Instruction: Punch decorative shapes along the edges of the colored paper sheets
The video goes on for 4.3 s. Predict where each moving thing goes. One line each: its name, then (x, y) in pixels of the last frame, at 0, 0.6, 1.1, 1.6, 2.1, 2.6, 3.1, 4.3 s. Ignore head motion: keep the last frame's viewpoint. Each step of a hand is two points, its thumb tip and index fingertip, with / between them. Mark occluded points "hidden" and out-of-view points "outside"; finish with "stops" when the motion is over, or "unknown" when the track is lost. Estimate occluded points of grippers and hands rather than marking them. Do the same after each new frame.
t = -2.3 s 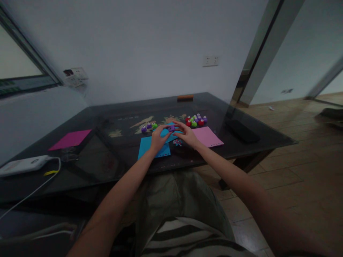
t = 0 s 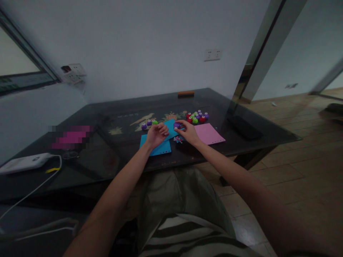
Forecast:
blue paper sheet: (170, 130) (170, 130) (170, 130) (170, 130) (168, 129) (169, 128) (167, 125) (159, 115)
purple craft punch: (177, 126) (177, 126) (182, 120) (179, 120) hidden hidden hidden (183, 116)
left hand: (161, 122)/(158, 129) (163, 123)/(160, 128) (164, 125)/(162, 128) (147, 120)/(152, 125) (145, 121)/(150, 122) unknown
right hand: (175, 129)/(175, 123) (175, 129)/(175, 123) (179, 122)/(180, 117) (178, 118)/(178, 121) (177, 122)/(178, 122) (177, 121)/(180, 122) (174, 123)/(176, 124) (180, 116)/(181, 113)

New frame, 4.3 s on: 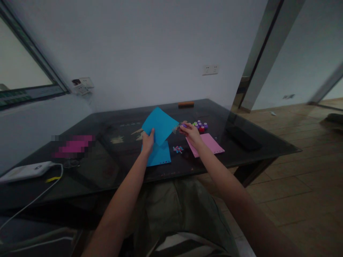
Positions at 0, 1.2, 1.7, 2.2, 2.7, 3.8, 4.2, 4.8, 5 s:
blue paper sheet: (160, 126) hidden (154, 120) (159, 120) (160, 120) (165, 123) stops
purple craft punch: (183, 127) (176, 132) (178, 131) (177, 132) stops
right hand: (180, 127)/(181, 124) (173, 136)/(172, 128) (176, 132)/(176, 128) (175, 134)/(175, 131) (175, 133)/(175, 132) stops

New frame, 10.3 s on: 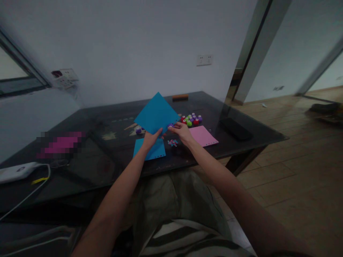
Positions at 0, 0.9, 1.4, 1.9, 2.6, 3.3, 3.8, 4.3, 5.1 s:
blue paper sheet: (157, 115) (158, 115) (163, 119) (161, 118) (168, 121) (160, 114) (175, 113) (176, 120) (174, 119)
purple craft punch: (170, 128) (170, 127) (171, 131) (171, 131) (163, 131) (166, 130) (166, 127) (168, 131) (167, 133)
left hand: (163, 129)/(162, 129) (162, 129)/(161, 130) (164, 132)/(164, 134) (164, 131)/(163, 131) (167, 133)/(164, 129) (165, 131)/(165, 129) (169, 130)/(168, 125) (169, 134)/(168, 131) (168, 134)/(168, 132)
right hand: (168, 128)/(170, 126) (168, 128)/(171, 127) (169, 130)/(173, 131) (171, 130)/(175, 131) (163, 132)/(165, 130) (173, 127)/(171, 126) (170, 123)/(170, 122) (174, 127)/(176, 123) (174, 130)/(177, 124)

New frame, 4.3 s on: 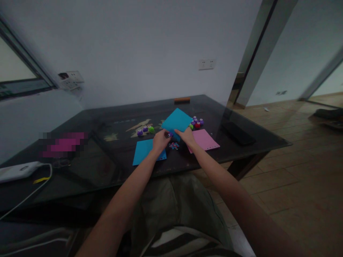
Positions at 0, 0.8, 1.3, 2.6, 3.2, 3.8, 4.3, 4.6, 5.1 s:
blue paper sheet: (177, 123) (176, 122) (176, 119) (212, 111) (209, 112) (207, 113) (203, 116) (202, 117) (193, 123)
purple craft punch: (169, 134) (168, 136) (167, 134) (177, 125) (180, 123) stops
left hand: (171, 137)/(170, 134) (170, 137)/(169, 135) (170, 137)/(169, 133) (179, 127)/(179, 124) (180, 125)/(180, 124) (177, 124)/(177, 124) (176, 132)/(175, 133) (176, 131)/(177, 133) (174, 128)/(175, 129)
right hand: (175, 130)/(177, 126) (175, 133)/(178, 127) (177, 130)/(179, 129) (207, 123)/(208, 121) (205, 124)/(206, 122) (204, 125)/(205, 123) (202, 127)/(203, 126) (202, 128)/(203, 126) (198, 130)/(198, 130)

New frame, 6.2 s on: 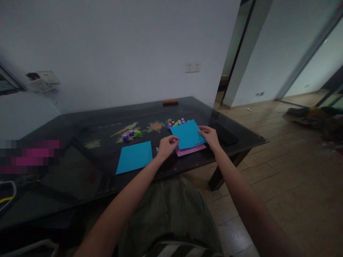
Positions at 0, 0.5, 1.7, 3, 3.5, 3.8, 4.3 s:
blue paper sheet: (188, 134) (187, 140) stops
left hand: (178, 140)/(179, 140) (177, 146)/(178, 142) (172, 138)/(173, 135) (164, 132)/(167, 130) (130, 141)/(131, 138) (131, 145)/(131, 142) (135, 151)/(134, 143)
right hand: (199, 130)/(198, 127) (197, 135)/(196, 131) (201, 134)/(199, 132) (201, 135)/(197, 132) (178, 128)/(175, 127) (148, 136)/(147, 135) (145, 151)/(146, 140)

